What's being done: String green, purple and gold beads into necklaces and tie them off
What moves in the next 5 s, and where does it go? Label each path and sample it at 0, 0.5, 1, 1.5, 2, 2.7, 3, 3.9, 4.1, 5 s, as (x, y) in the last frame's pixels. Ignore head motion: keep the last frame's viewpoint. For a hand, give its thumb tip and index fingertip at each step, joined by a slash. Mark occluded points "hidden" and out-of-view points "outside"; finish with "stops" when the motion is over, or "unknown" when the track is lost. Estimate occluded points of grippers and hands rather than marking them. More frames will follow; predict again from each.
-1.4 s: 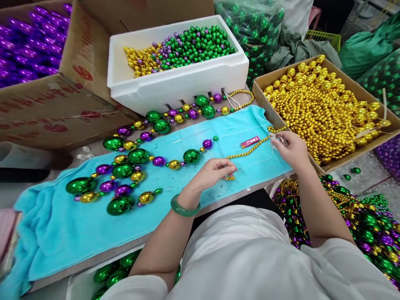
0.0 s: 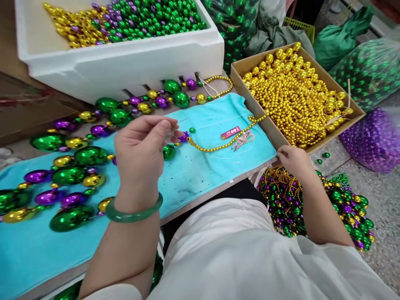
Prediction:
strand of small gold beads: (225, 146) (203, 154) (203, 154) (203, 154) (203, 154) (207, 150) (211, 149) (191, 165) (191, 164) (199, 156)
thin clear thread: (228, 160) (228, 159) (217, 147) (200, 146) (191, 142) (188, 152) (188, 152) (195, 160) (197, 161) (204, 144)
left hand: (171, 122)/(173, 124) (175, 125)/(178, 128) (194, 137)/(196, 141) (180, 138)/(183, 141) (179, 141)/(183, 145) (181, 146)/(187, 147) (180, 143)/(186, 143) (197, 161)/(198, 165) (200, 162)/(202, 166) (192, 145)/(194, 145)
right hand: (277, 155)/(275, 157) (265, 136)/(263, 135) (237, 149)/(233, 144) (215, 136)/(214, 137) (203, 143)/(195, 142) (195, 164)/(181, 162) (195, 166)/(185, 165) (195, 161)/(192, 156) (196, 160)/(200, 159) (210, 141)/(210, 146)

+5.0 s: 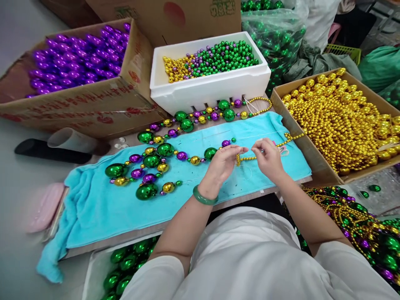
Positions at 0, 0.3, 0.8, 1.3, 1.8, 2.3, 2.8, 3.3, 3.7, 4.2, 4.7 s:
strand of small gold beads: (250, 158) (251, 158) (252, 158) (255, 155) (248, 159) (253, 158) (248, 159) (236, 161) (236, 163) (224, 168) (209, 172)
thin clear thread: (249, 150) (249, 155) (250, 153) (245, 151) (246, 151) (249, 152) hidden hidden hidden hidden (268, 141)
left hand: (242, 149)/(242, 150) (252, 155)/(250, 155) (252, 156)/(250, 158) (243, 149)/(244, 151) (245, 150)/(244, 151) (244, 153)/(243, 156) (217, 159)/(216, 161) (186, 161)/(183, 164) (190, 167)/(188, 167) (267, 150)/(269, 152) (250, 154)/(251, 162)
right hand: (254, 148)/(253, 152) (249, 154)/(248, 158) (250, 152)/(251, 156) (245, 152)/(246, 155) (249, 153)/(246, 149) (262, 144)/(260, 148) (271, 150)/(268, 152) (276, 151)/(270, 147) (263, 153)/(260, 153) (264, 155)/(262, 153) (292, 128)/(290, 128)

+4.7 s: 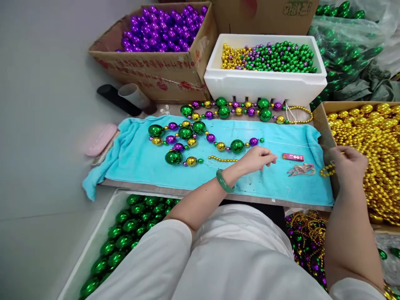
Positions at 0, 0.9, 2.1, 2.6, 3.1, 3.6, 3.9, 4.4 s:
strand of small gold beads: (230, 160) (240, 167) (262, 169) (238, 165) (236, 164) (240, 169) (257, 166) (267, 166)
thin clear thread: (300, 152) (285, 171) hidden hidden (228, 159) (235, 157) (269, 183) (290, 176)
left hand: (279, 157)/(276, 166) (280, 168)/(278, 176) (257, 168)/(260, 165) (230, 162)/(233, 163) (226, 155)/(229, 156) (234, 157)/(236, 158) (262, 172)/(267, 171) (266, 158)/(269, 157)
right hand: (331, 147)/(327, 147) (301, 158)/(302, 155) (310, 166)/(308, 159) (246, 165)/(242, 164) (232, 163)/(229, 162) (233, 162)/(234, 158) (274, 191)/(275, 196) (297, 162)/(297, 162)

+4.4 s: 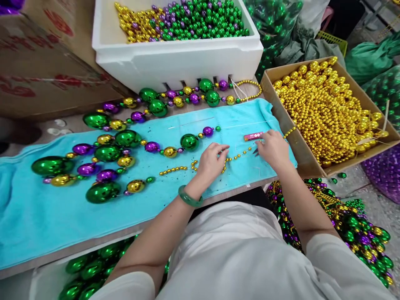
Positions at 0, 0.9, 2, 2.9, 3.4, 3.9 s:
strand of small gold beads: (231, 158) (242, 164) (240, 168) (199, 170) (230, 171) (228, 165)
thin clear thread: (253, 163) (290, 133) (294, 126) (250, 154) (256, 160) (264, 164)
left hand: (227, 150)/(231, 148) (255, 151)/(258, 153) (257, 152)/(255, 158) (250, 156)/(250, 162) (211, 166)/(216, 164) (151, 192)/(157, 185)
right hand: (258, 143)/(259, 142) (359, 88)/(355, 96) (375, 75)/(376, 81) (256, 149)/(249, 139) (256, 153)/(257, 151) (266, 154)/(268, 152)

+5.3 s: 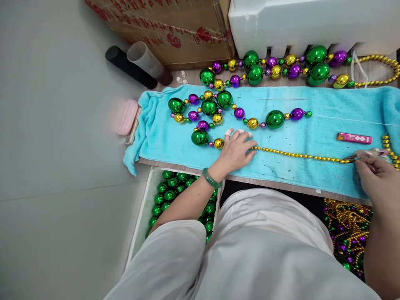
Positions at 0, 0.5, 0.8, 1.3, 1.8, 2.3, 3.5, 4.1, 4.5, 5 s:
left hand: (254, 151)/(255, 146) (261, 151)/(261, 147) (259, 150)/(258, 148) (269, 151)/(269, 149) (241, 151)/(242, 141) (236, 149)/(237, 145) (256, 152)/(257, 147) (275, 154)/(275, 148) (277, 153)/(277, 147) (285, 155)/(284, 148)

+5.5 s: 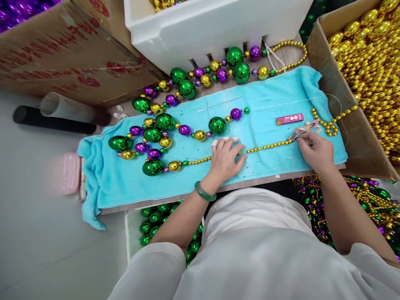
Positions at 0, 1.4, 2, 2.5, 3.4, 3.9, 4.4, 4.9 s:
strand of small gold beads: (250, 151) (231, 153) (234, 151) (238, 150) (230, 155) (225, 155) (212, 158) (212, 158)
thin clear thread: hidden (269, 153) (283, 155) (285, 153) (260, 134) (252, 141) (291, 137) (275, 139)
left hand: (245, 156)/(244, 149) (264, 148)/(263, 145) (272, 146)/(271, 142) (280, 144)/(281, 142) (228, 138)/(225, 140) (222, 146)/(223, 146) (292, 137)/(290, 140) (278, 136)/(276, 139)
right hand: (299, 140)/(298, 139) (299, 139)/(297, 139) (299, 139)/(297, 139) (299, 139)/(295, 138) (306, 131)/(300, 132) (318, 123)/(313, 124) (303, 130)/(299, 133) (302, 129)/(304, 129)

